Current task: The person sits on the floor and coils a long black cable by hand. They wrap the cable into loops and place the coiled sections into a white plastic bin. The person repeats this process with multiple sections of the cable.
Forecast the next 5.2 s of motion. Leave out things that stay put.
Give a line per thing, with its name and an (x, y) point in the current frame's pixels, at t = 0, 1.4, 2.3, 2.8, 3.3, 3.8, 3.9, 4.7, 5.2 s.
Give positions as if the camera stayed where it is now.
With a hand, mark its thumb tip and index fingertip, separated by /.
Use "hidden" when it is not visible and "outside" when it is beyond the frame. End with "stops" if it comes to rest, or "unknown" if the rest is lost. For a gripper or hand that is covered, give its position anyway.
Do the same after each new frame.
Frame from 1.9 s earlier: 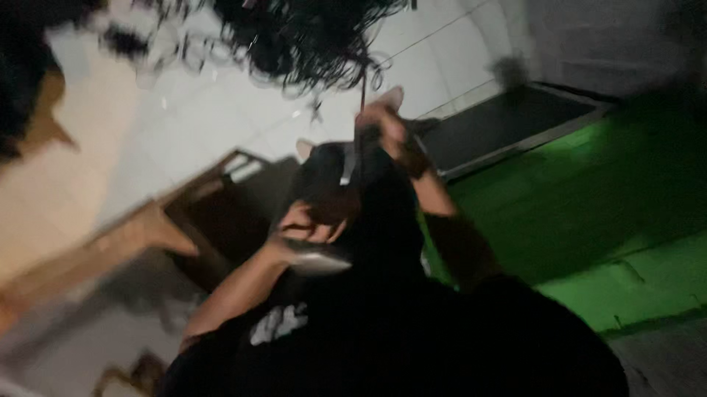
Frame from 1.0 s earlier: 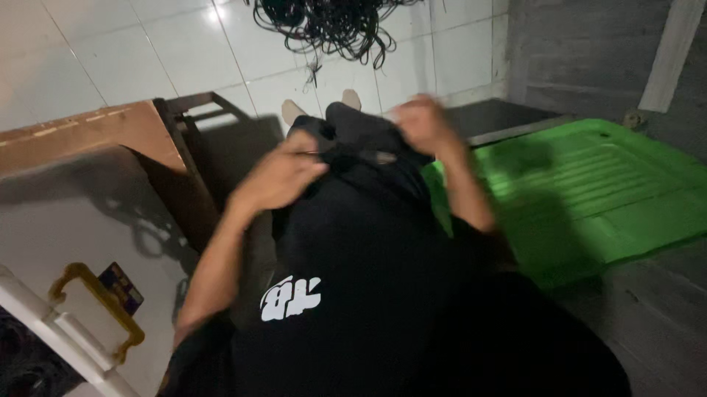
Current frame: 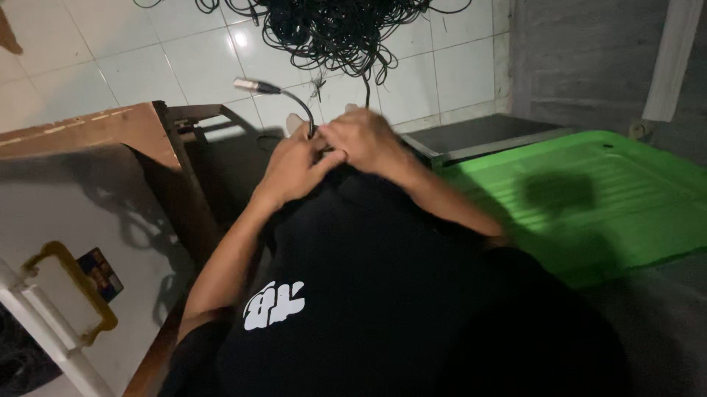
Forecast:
long black cable: (313, 127) (310, 147) (297, 132) (275, 142) (235, 141) (342, 164) (348, 160) (326, 218) (325, 219)
left hand: (339, 153)/(321, 146) (327, 169)/(322, 167) (316, 161)/(303, 124) (262, 163)/(252, 154) (241, 158)/(238, 161) (350, 192)/(348, 173) (349, 181)/(348, 175) (323, 255)/(311, 257) (325, 240)/(317, 246)
right hand: (329, 134)/(343, 139) (317, 149)/(331, 153) (306, 125)/(324, 131) (387, 91)/(391, 111) (406, 94)/(413, 115) (340, 139)/(351, 148) (352, 133)/(361, 143) (368, 177)/(373, 180) (328, 205)/(336, 210)

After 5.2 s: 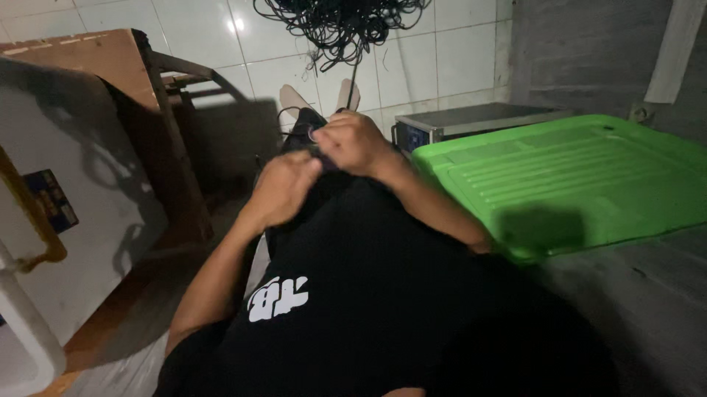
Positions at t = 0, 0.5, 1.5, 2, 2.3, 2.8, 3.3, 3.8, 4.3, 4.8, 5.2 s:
long black cable: (318, 152) (287, 145) (308, 161) (304, 137) (318, 163) (277, 138) (323, 196) (311, 127) (324, 127) (325, 125) (331, 165)
left hand: (317, 170)/(307, 182) (297, 167)/(306, 152) (306, 217)/(287, 220) (305, 140)/(315, 164) (311, 188)/(299, 197) (309, 136)/(328, 148) (311, 201)/(321, 202) (351, 112)/(359, 137) (338, 115)/(342, 113) (304, 155)/(312, 138) (341, 186)/(328, 185)
right hand: (322, 139)/(331, 147) (308, 161)/(326, 168) (354, 84)/(363, 93) (316, 147)/(329, 143) (353, 66)/(364, 73) (307, 145)/(320, 149) (363, 65)/(372, 76) (305, 191)/(324, 182) (356, 72)/(346, 79) (374, 70)/(389, 84) (331, 142)/(349, 152)

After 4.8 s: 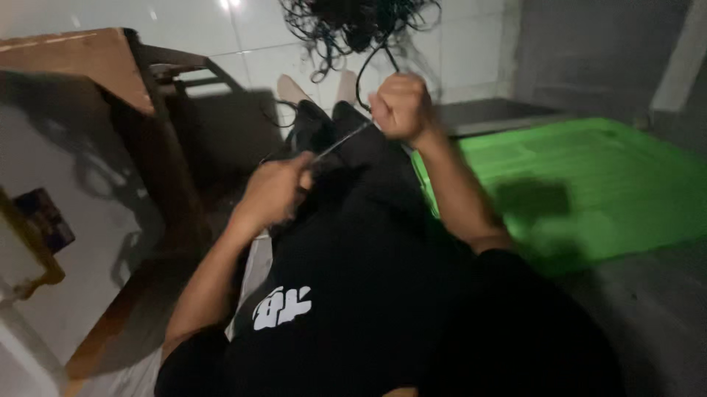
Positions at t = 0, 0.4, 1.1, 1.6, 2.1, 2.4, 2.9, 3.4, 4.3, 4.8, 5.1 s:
long black cable: (326, 154) (331, 194) (280, 183) (329, 141) (329, 165) (329, 181) (275, 247) (264, 191) (303, 205) (260, 220) (282, 216)
left hand: (305, 187)/(312, 168) (340, 214)/(328, 211) (313, 163)/(319, 162) (331, 142)/(336, 145) (331, 154)/(331, 154) (327, 177)/(328, 174) (315, 250)/(323, 252) (293, 182)/(309, 154) (333, 198)/(317, 198) (267, 232)/(278, 220) (302, 204)/(307, 204)
right hand: (377, 99)/(393, 112) (332, 175)/(350, 183) (301, 219)/(323, 217) (347, 125)/(358, 97) (349, 126)/(339, 114) (376, 109)/(374, 90) (367, 125)/(365, 117) (303, 229)/(314, 216) (326, 204)/(327, 200) (346, 134)/(358, 148) (302, 205)/(325, 199)

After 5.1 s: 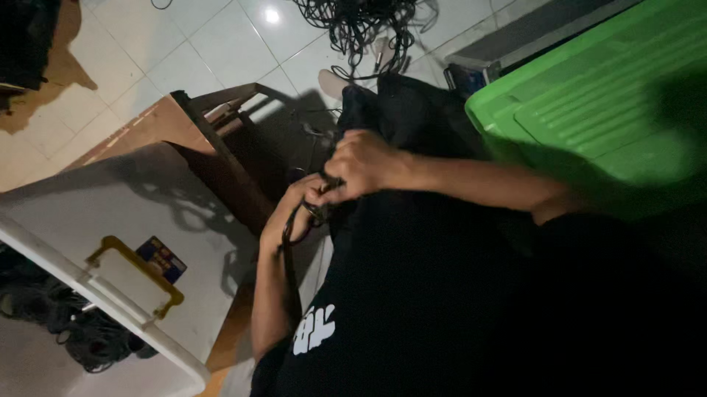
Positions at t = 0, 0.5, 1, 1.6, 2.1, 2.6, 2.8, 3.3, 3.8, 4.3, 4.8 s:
long black cable: (307, 207) (295, 221) (298, 200) (226, 206) (181, 221) (320, 151) (328, 157) (321, 154) (342, 136) (347, 115) (345, 125)
left hand: (321, 192)/(331, 188) (305, 225)/(300, 225) (315, 186)/(308, 162) (230, 182)/(238, 179) (174, 217)/(168, 203) (331, 143)/(327, 119) (348, 149)/(345, 127) (282, 178)/(294, 140) (308, 146)/(322, 133) (353, 140)/(331, 98) (335, 156)/(339, 153)
right hand: (321, 192)/(345, 180) (400, 57)/(415, 71) (332, 181)/(351, 168) (376, 106)/(378, 111) (498, 9)/(498, 21) (344, 138)/(353, 133) (347, 135)/(351, 134) (378, 87)/(395, 100) (368, 120)/(383, 126) (370, 113)/(369, 117) (377, 78)/(385, 80)

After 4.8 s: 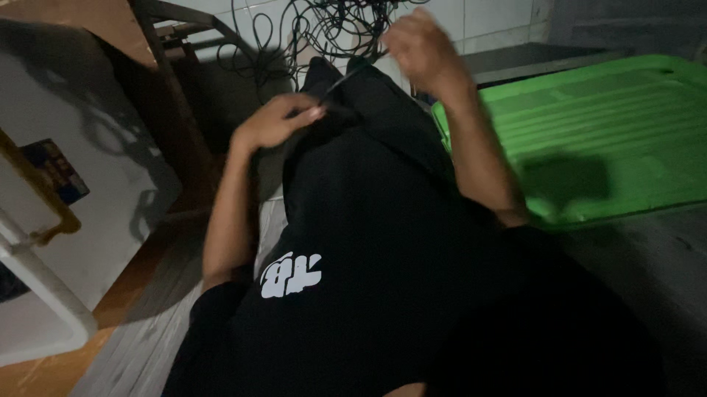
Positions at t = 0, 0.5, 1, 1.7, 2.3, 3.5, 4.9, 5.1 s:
long black cable: (337, 83) (329, 41) (309, 61) (295, 67) (327, 87) (308, 45) (347, 93) (280, 28)
left hand: (320, 111)/(319, 112) (302, 18)/(327, 24) outside (245, 10)/outside (328, 75)/(343, 103) (315, 41)/(320, 59) (346, 107)/(354, 125) (302, 19)/(295, 44)
right hand: (385, 44)/(389, 51) (351, 71)/(357, 47) (347, 85)/(351, 98) (336, 79)/(332, 92) (339, 42)/(354, 80) (333, 35)/(347, 51) (374, 3)/(379, 36) (356, 35)/(361, 65)

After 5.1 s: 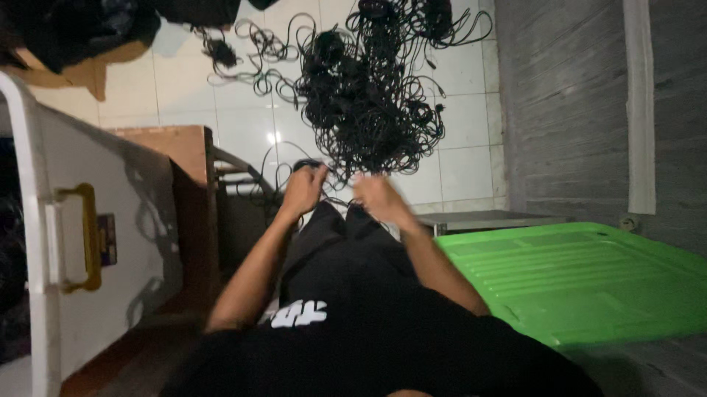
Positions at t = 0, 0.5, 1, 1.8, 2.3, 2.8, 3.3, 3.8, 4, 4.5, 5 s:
long black cable: (309, 169) (341, 209) (336, 208) (297, 170) (308, 176) (308, 190) (326, 195) (321, 189) (289, 163) (307, 170) (305, 169)
left hand: (325, 166)/(316, 181) (348, 217)/(336, 227) (332, 191)/(343, 216) (259, 152)/(298, 162) (295, 154)/(315, 165) (317, 172)/(318, 181) (349, 204)/(343, 204) (346, 193)/(333, 203) (263, 145)/(304, 157) (322, 171)/(330, 188) (298, 147)/(326, 151)
right hand: (359, 178)/(361, 197) (359, 167)/(363, 186) (343, 190)/(348, 195) (332, 207)/(338, 216) (342, 190)/(347, 201) (359, 174)/(363, 190) (358, 168)/(366, 184) (357, 162)/(360, 177) (338, 193)/(351, 216) (338, 197)/(339, 201) (329, 199)/(327, 211)

